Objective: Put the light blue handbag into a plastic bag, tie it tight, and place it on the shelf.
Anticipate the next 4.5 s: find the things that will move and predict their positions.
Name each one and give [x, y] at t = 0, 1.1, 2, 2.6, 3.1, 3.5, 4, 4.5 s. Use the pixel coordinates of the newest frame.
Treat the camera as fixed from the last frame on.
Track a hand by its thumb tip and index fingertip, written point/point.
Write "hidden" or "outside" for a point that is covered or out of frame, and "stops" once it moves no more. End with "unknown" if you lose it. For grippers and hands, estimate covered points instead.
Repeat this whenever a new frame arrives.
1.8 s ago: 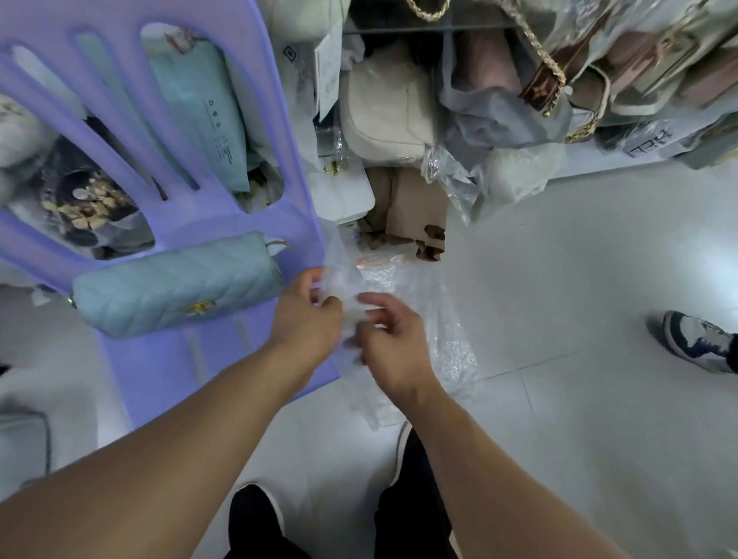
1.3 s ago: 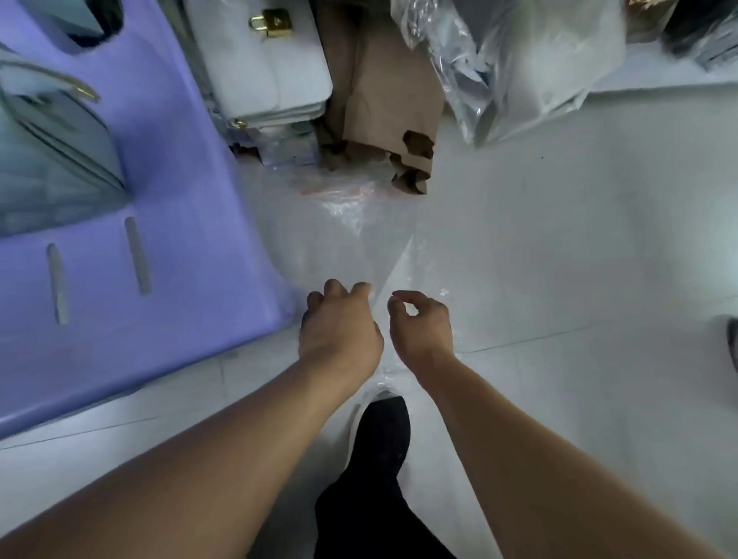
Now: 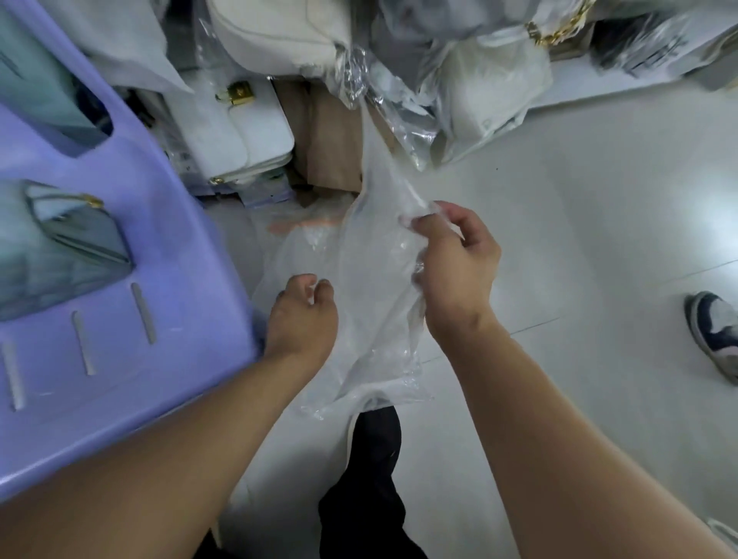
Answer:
light blue quilted handbag: [58, 248] [58, 248] [58, 248] [58, 248] [146, 236] [169, 258] [144, 237] [135, 306]
clear plastic zip bag: [369, 277] outside outside outside outside outside outside outside
left hand: [329, 276]/[319, 278] outside outside outside outside unknown
right hand: [416, 226]/[422, 216] [10, 159]/[94, 157] outside outside outside outside outside outside

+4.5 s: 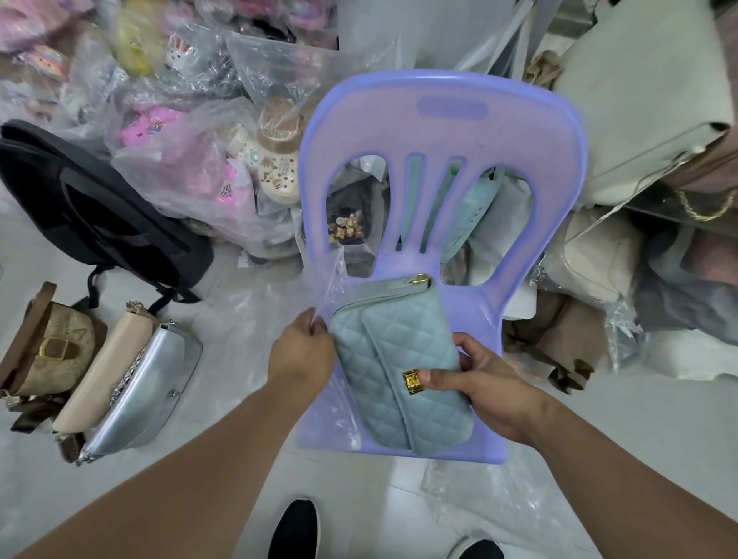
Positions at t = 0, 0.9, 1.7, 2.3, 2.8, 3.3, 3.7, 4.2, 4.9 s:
light blue quilted handbag: [401, 367] [388, 384] [395, 361] [391, 339] [391, 342] [394, 331] [385, 316] [382, 299] [402, 266]
clear plastic zip bag: [294, 334] [259, 277] [304, 308] [314, 318] [350, 343] [352, 330] [349, 328] [345, 309] [381, 278]
left hand: [314, 320]/[313, 308] [364, 324]/[360, 318] [394, 348]/[379, 258] [391, 369]/[382, 305] [413, 370]/[400, 292] [416, 359]/[404, 282] [397, 350]/[384, 274] [408, 331]/[384, 247] [444, 264]/[398, 194]
right hand: [420, 384]/[425, 348] [375, 374]/[406, 308] [380, 357]/[409, 326] [391, 353]/[412, 259] [384, 316]/[396, 273] [389, 331]/[397, 286] [382, 296]/[395, 264] [380, 270]/[393, 247] [482, 239]/[463, 244]

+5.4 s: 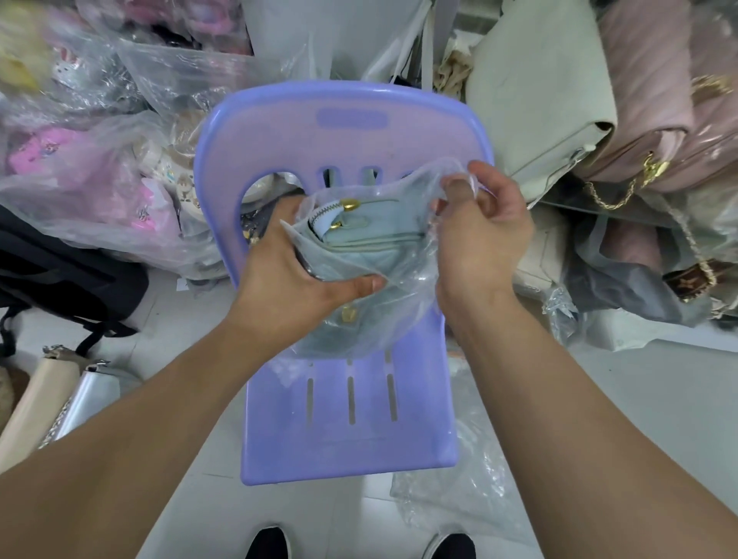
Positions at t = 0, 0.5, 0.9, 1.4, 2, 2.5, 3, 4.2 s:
light blue quilted handbag: [357, 265] [364, 293] [345, 299] [394, 304] [381, 331] [409, 332] [358, 315] [330, 323]
clear plastic zip bag: [363, 271] [364, 285] [348, 281] [375, 298] [381, 315] [403, 320] [385, 301] [353, 307]
left hand: [390, 279]/[341, 208] [328, 276]/[313, 289] [305, 255]/[245, 237] [424, 268]/[419, 203] [428, 276]/[421, 263] [455, 252]/[455, 257] [320, 276]/[321, 275] [331, 344]/[294, 270]
right hand: [452, 184]/[465, 170] [437, 230]/[446, 224] [424, 234]/[434, 232] [426, 233]/[443, 235] [449, 263]/[466, 257] [471, 260]/[462, 241] [491, 247]/[477, 248] [466, 243]/[453, 232]

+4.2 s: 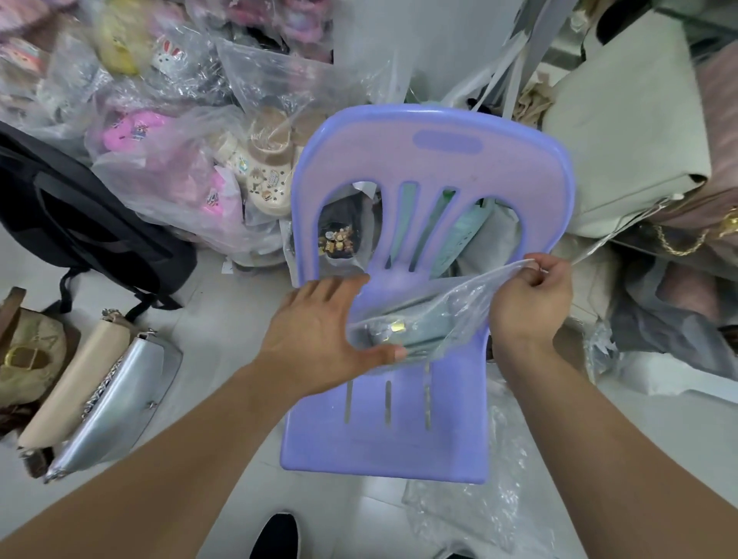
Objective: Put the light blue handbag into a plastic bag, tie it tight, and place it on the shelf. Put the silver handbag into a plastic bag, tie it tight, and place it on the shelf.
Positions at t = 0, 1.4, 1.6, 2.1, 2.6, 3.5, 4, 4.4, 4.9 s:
light blue quilted handbag: [398, 328] [435, 328] [466, 295] outside outside outside outside outside outside
clear plastic zip bag: [421, 317] [444, 316] [477, 296] outside outside outside outside outside outside
left hand: [405, 350]/[370, 275] [360, 232]/[357, 231] [422, 219]/[392, 189] outside outside outside outside outside outside/[731, 218]
right hand: [538, 271]/[525, 259] [468, 321]/[469, 306] [519, 297]/[501, 285] outside outside outside outside outside outside

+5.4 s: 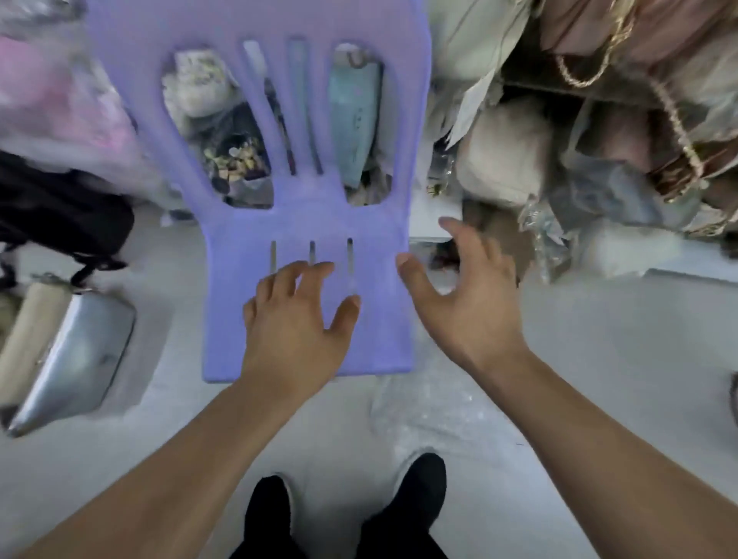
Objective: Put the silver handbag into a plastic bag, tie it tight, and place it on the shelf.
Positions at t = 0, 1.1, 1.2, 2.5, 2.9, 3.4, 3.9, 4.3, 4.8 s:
silver handbag: [75, 360] [75, 360] [75, 360] [27, 304] [52, 269] [235, 255] [284, 270] [292, 279] [292, 279]
left hand: [354, 297]/[330, 267] outside outside outside [29, 255]/outside [238, 246]/[238, 235] [400, 278]/[407, 242] [454, 395]/[469, 375] [441, 402]/[444, 376]
right hand: [402, 255]/[440, 223] outside outside outside outside [294, 186]/[309, 181] [417, 238]/[408, 233] [462, 372]/[471, 359] [465, 403]/[484, 391]

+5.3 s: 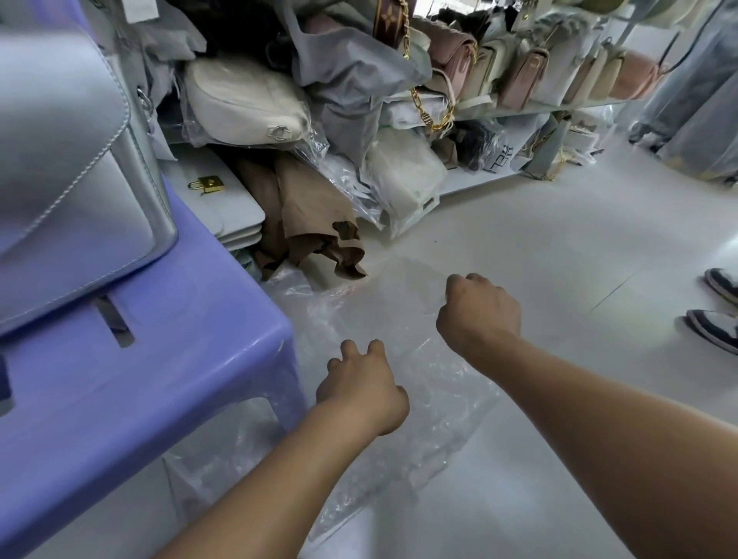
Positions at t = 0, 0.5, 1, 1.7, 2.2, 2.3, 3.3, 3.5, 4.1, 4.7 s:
silver handbag: [75, 179] [75, 179] [75, 179] [75, 179] [75, 179] [75, 179] outside outside outside outside
large crinkled clear plastic bag: [381, 415] [346, 207] hidden hidden hidden hidden hidden hidden hidden hidden
left hand: [396, 383]/[377, 345] [456, 257]/[465, 250] unknown
right hand: [458, 304]/[455, 296] [421, 45]/[411, 30] unknown

